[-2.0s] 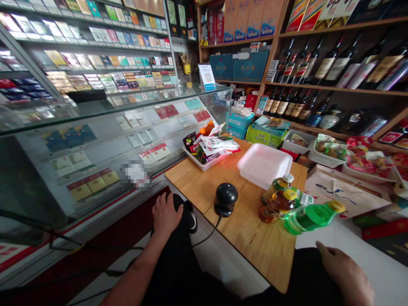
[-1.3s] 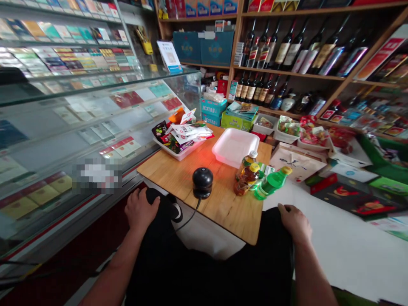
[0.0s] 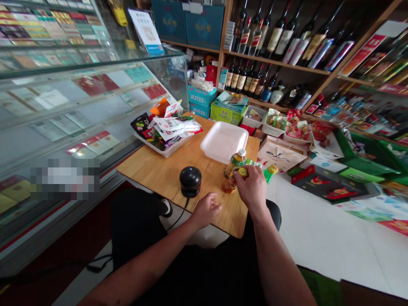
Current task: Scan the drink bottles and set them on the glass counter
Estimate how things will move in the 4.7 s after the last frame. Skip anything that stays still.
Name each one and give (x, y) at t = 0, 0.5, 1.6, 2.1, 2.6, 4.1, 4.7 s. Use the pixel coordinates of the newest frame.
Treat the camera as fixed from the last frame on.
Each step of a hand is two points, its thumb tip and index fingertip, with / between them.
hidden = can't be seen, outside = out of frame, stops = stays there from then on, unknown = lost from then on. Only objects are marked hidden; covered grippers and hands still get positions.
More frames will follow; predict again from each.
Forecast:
amber iced tea bottle with yellow cap: (235, 179) (237, 162) (205, 157) (199, 148) (159, 144) hidden hidden
left hand: (221, 207)/(219, 195) (210, 172)/(207, 163) unknown
right hand: (237, 171)/(242, 169) (259, 149)/(263, 146) (217, 151)/(217, 145) (210, 140)/(210, 132) (141, 119)/(136, 107) unknown

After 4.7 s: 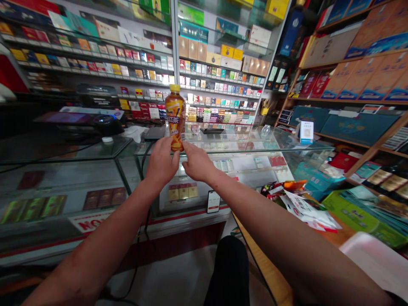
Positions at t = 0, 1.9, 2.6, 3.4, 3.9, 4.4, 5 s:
green soda bottle with yellow cap: outside outside outside outside hidden outside (339, 269)
left hand: (179, 152)/(175, 135) (266, 211)/(265, 191) outside outside outside (390, 294)/(364, 287) (319, 250)/(307, 245)
right hand: (187, 162)/(181, 143) outside/(305, 292) unknown

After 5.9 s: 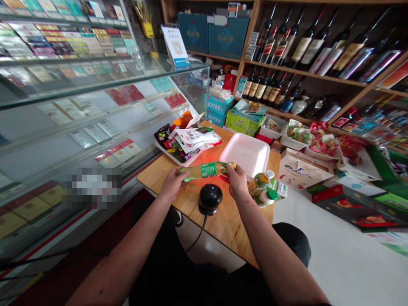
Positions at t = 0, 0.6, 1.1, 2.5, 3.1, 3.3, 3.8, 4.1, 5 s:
green soda bottle with yellow cap: (207, 171) (174, 173) (6, 163) hidden hidden hidden hidden hidden hidden
left hand: (190, 172)/(186, 169) (168, 200)/(171, 181) (57, 207)/(54, 175) outside outside unknown
right hand: (228, 163)/(227, 165) (188, 142)/(189, 137) outside outside outside outside (80, 265)/(72, 221) (169, 262)/(159, 227) (263, 227)/(259, 220)

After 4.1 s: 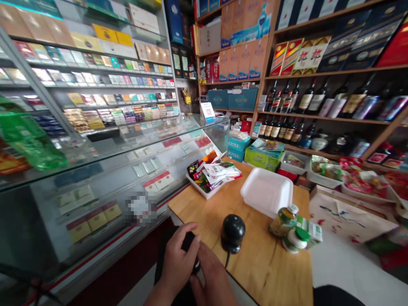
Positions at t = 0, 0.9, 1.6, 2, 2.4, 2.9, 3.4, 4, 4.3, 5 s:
green-labelled tea bottle with white cap: (284, 221) (284, 221) (287, 215) (283, 216) (285, 224) (286, 210) (258, 203) (249, 208) (249, 208) (236, 195)
left hand: (197, 237)/(198, 227) (287, 252)/(284, 245) (297, 227)/(293, 220) (288, 227)/(282, 223) (278, 229)/(272, 228) (272, 215)/(265, 206) (244, 197)/(240, 193) (235, 200)/(235, 200) (234, 201)/(233, 202) (222, 201)/(215, 189)
right hand: (199, 286)/(192, 245) (293, 265)/(287, 256) (296, 213)/(300, 202) (289, 211)/(289, 205) (303, 211)/(305, 206) (326, 206)/(323, 200) (285, 206)/(286, 203) (271, 209)/(272, 207) (270, 209)/(271, 206) (260, 189)/(261, 183)

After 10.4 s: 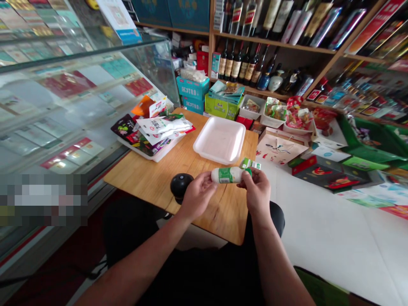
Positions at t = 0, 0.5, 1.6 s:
small white bottle with green cap: (229, 175) (199, 162) (178, 156)
left hand: (217, 183)/(216, 173) (184, 163)/(186, 158) (160, 158)/(162, 154)
right hand: (245, 171)/(247, 170) (214, 161)/(215, 160) (190, 155)/(196, 151)

